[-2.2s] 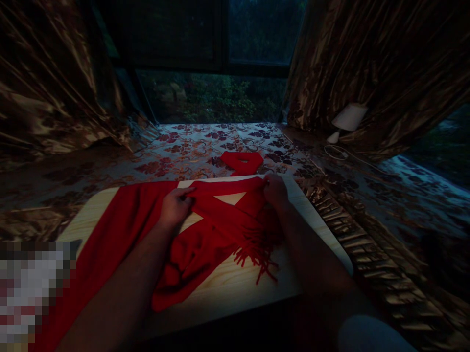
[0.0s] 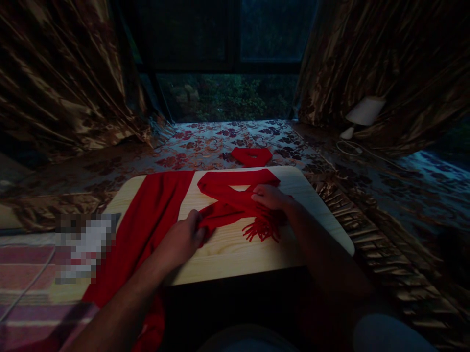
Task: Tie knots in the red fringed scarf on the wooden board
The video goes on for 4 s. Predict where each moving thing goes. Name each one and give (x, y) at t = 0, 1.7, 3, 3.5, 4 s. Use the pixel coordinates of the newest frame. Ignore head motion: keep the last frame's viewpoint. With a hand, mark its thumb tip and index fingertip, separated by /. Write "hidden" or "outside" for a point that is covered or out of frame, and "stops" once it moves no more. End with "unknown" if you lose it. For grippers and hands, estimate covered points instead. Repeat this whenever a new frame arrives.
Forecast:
red fringed scarf: (236, 203) (234, 205) (237, 207) (229, 208) (223, 209)
left hand: (205, 228)/(204, 222) (179, 267)/(198, 251) (146, 229)/(192, 200) (108, 237)/(175, 184) (162, 195)/(194, 181)
right hand: (253, 196)/(255, 199) (239, 197)/(240, 183) unknown

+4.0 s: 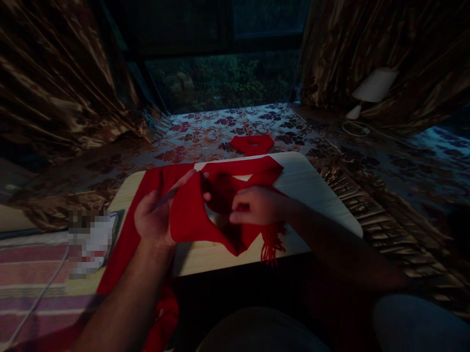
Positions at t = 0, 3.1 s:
red fringed scarf: (224, 200) (252, 190)
left hand: (158, 190)/(192, 174) (237, 209)/(240, 193)
right hand: (233, 217)/(238, 211) (295, 186)/(294, 170)

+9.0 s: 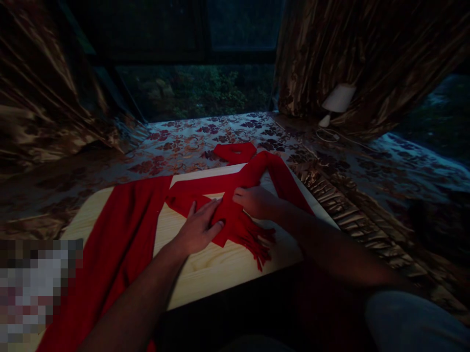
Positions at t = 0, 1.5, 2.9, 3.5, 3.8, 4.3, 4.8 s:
left hand: (221, 221)/(222, 200) (199, 203)/(202, 193) (180, 196)/(177, 186) stops
right hand: (242, 203)/(237, 203) (250, 196)/(244, 194) (322, 175)/(321, 169) (321, 170)/(315, 179) (307, 175)/(306, 182) (287, 189)/(291, 183) (292, 190)/(290, 186)

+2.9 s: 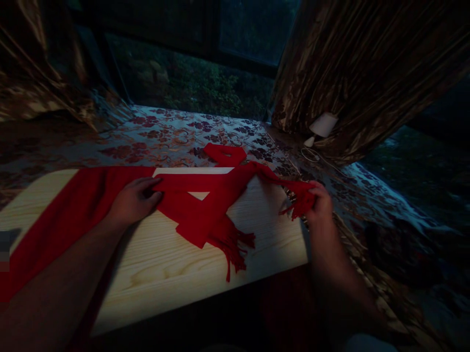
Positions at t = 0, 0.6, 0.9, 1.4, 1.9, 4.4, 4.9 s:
red fringed scarf: (217, 203) (217, 204) (218, 204) (218, 203) (217, 204) (198, 212) (197, 208)
left hand: (161, 192)/(159, 180) (160, 192)/(158, 180) (161, 191)/(159, 179) (161, 192)/(159, 180) (161, 193)/(159, 179) (158, 189)/(164, 188) (142, 183)/(153, 178)
right hand: (306, 192)/(306, 185) (305, 187)/(298, 194) (292, 189)/(290, 195) (272, 199)/(276, 195) (276, 201)/(274, 197) (197, 177)/(196, 163) (242, 179)/(235, 175)

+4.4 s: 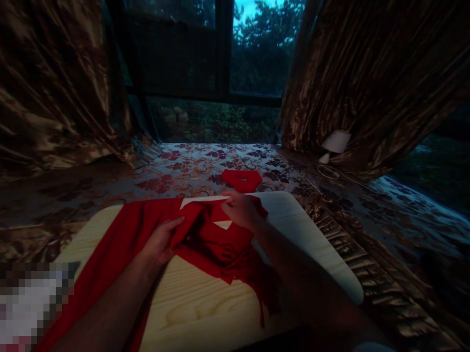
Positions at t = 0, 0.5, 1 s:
left hand: (188, 220)/(192, 219) (176, 216)/(184, 210) (181, 223)/(188, 212)
right hand: (222, 207)/(220, 193) (262, 205)/(255, 200) unknown

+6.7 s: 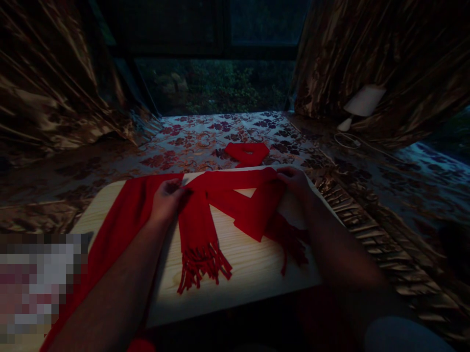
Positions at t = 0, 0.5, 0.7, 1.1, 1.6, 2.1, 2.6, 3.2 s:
left hand: (187, 189)/(180, 182) (185, 191)/(183, 184) (179, 187)/(178, 184) (179, 188)/(175, 184) (182, 191)/(186, 184) (185, 191)/(186, 185) (188, 190)/(185, 180) (199, 192)/(199, 181)
right hand: (277, 176)/(276, 172) (273, 183)/(271, 169) (276, 179)/(272, 170) (289, 169)/(286, 165) (283, 181)/(274, 169) (282, 182)/(272, 169) (281, 179)/(273, 164) (279, 181)/(271, 167)

